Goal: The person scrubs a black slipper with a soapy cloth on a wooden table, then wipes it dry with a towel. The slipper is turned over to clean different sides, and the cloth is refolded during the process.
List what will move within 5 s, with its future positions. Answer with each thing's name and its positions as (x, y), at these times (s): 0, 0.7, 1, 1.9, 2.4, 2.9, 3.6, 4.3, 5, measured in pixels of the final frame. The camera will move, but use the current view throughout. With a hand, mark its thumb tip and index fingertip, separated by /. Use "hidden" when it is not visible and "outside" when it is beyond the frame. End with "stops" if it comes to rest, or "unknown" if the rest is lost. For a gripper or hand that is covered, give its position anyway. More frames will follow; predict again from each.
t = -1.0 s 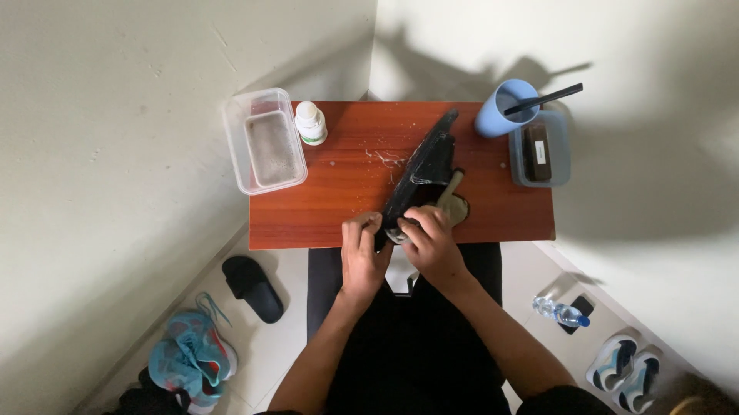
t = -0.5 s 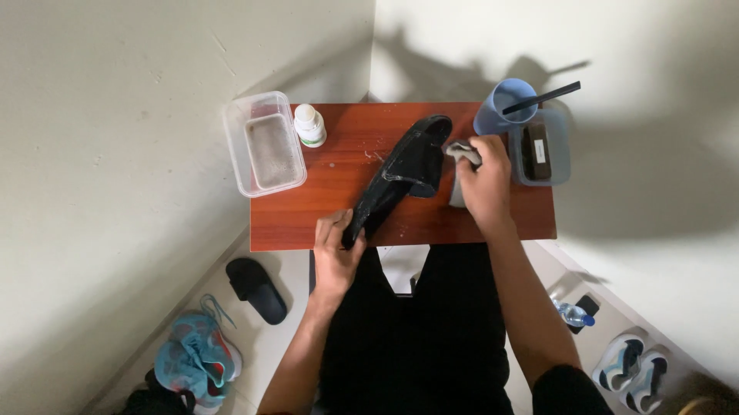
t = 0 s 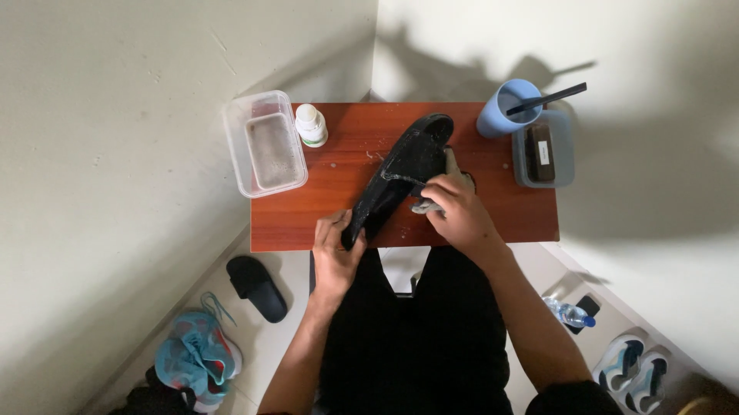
black slide slipper: (400, 180) (413, 189) (410, 193) (391, 178) stops
olive-grey cloth with dark trim: (448, 184) (454, 182) (449, 166) (466, 211) (486, 192) (489, 183) (469, 199) (536, 203) (530, 208)
left hand: (363, 230)/(351, 214) (377, 245)/(372, 230) (384, 248)/(374, 232) (353, 224)/(343, 213) (397, 228)/(394, 221) (468, 206)/(463, 188) (448, 227)/(447, 215) (506, 240)/(515, 218) (378, 190)/(371, 165)
right hand: (435, 204)/(423, 199) (454, 167)/(459, 156) (440, 175)/(438, 163) (469, 207)/(468, 194) (503, 172)/(508, 166) (506, 175)/(525, 160) (466, 227)/(456, 214) (507, 209)/(524, 190) (414, 192)/(430, 172)

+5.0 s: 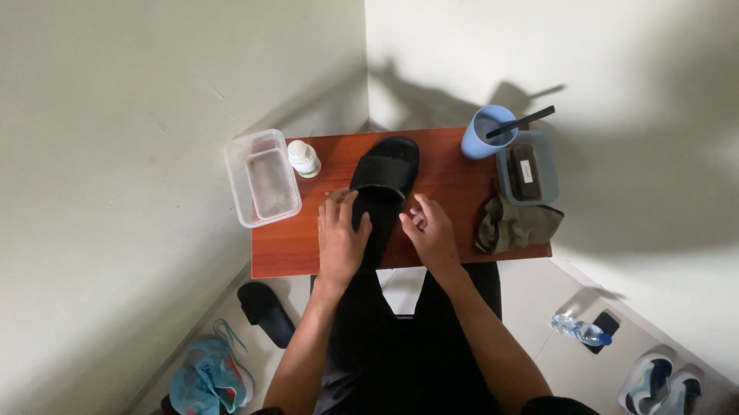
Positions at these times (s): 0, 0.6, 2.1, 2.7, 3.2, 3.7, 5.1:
black slide slipper: (380, 203) (394, 210) (394, 212) (393, 212) (394, 216) (396, 219) (397, 240)
olive-grey cloth with dark trim: (516, 226) (516, 226) (502, 223) (440, 195) (488, 226) (518, 214) (511, 241)
left hand: (366, 215)/(357, 193) (375, 210)/(364, 192) (366, 206)/(374, 190) (372, 202)/(373, 191) (370, 206)/(371, 198) (375, 214)/(371, 206) (400, 269)/(382, 238)
right hand: (402, 215)/(416, 195) (417, 202)/(421, 190) (461, 225)/(461, 221) (415, 213)/(414, 212) (522, 221)/(521, 221) (543, 210)/(545, 211) (417, 259)/(430, 230)

